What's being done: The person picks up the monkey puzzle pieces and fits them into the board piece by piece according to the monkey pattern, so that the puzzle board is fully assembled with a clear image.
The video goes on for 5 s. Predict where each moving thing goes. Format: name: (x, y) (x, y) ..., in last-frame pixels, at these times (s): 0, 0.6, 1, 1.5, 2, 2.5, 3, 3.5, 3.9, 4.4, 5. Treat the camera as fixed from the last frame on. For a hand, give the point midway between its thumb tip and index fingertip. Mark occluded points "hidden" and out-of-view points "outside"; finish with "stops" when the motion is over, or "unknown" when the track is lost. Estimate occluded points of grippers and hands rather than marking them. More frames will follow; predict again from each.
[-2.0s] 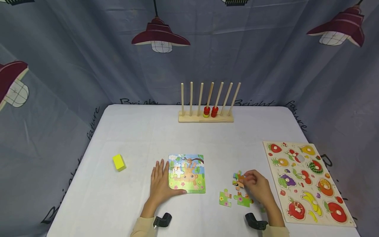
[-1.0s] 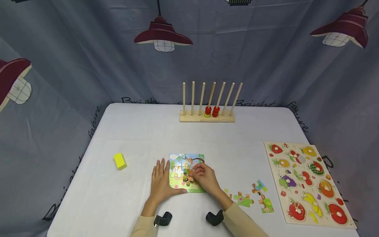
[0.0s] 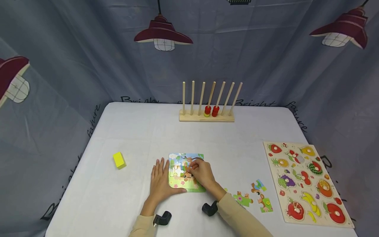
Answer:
right hand: (192, 169) (192, 170) (186, 181) (183, 187) (183, 186) (183, 186) (191, 181) (231, 175) (264, 183) (265, 187) (263, 187)

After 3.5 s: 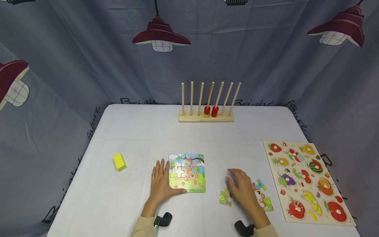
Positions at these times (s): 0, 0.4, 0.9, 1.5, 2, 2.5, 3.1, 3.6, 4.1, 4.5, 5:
blue puzzle piece with monkey face: (259, 186) (259, 186) (260, 186) (260, 186) (256, 188) (241, 174) (200, 171) (196, 171) stops
right hand: (231, 175) (265, 182) (265, 186) (263, 187) (267, 186) (250, 174) (209, 171) (204, 171) stops

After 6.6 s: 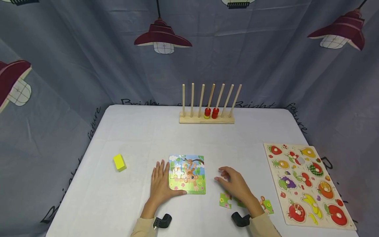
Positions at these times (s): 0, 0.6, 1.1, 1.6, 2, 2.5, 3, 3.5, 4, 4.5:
green corner puzzle piece with flowers: (224, 201) (224, 201) (225, 199) (225, 199) (225, 199) (220, 203) (211, 202) (194, 186) (181, 180) (175, 183)
right hand: (220, 175) (227, 196) (228, 199) (229, 201) (229, 200) (225, 200) (215, 197) (201, 181) (185, 175) (179, 179)

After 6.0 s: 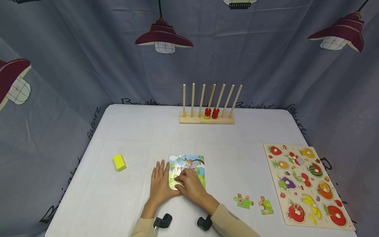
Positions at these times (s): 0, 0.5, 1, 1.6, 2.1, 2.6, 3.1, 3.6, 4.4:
green edge puzzle piece with side tabs: (243, 201) (243, 201) (243, 201) (243, 201) (243, 199) (243, 199) (243, 194) (235, 190) (191, 184)
right hand: (178, 184) (201, 176) (240, 181) (247, 197) (246, 200) (246, 201) (245, 193) (238, 187) (192, 181)

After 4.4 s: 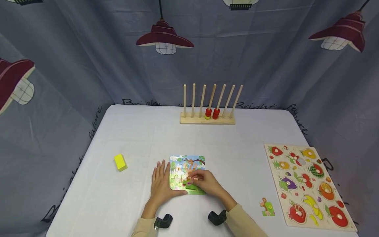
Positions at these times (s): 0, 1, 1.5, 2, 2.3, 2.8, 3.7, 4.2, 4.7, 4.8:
right hand: (193, 181) (186, 183) (186, 184) (197, 187) (193, 197) (192, 201) (218, 187) (266, 197) (271, 208) (271, 208)

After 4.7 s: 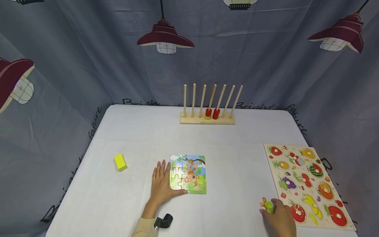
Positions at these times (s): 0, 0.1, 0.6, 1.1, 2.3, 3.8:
green and orange corner puzzle piece: (268, 206) (267, 206) (263, 208) (228, 196) (200, 182) (198, 183)
right hand: (271, 207) (271, 208) (269, 207) (236, 194) (207, 183) (199, 190)

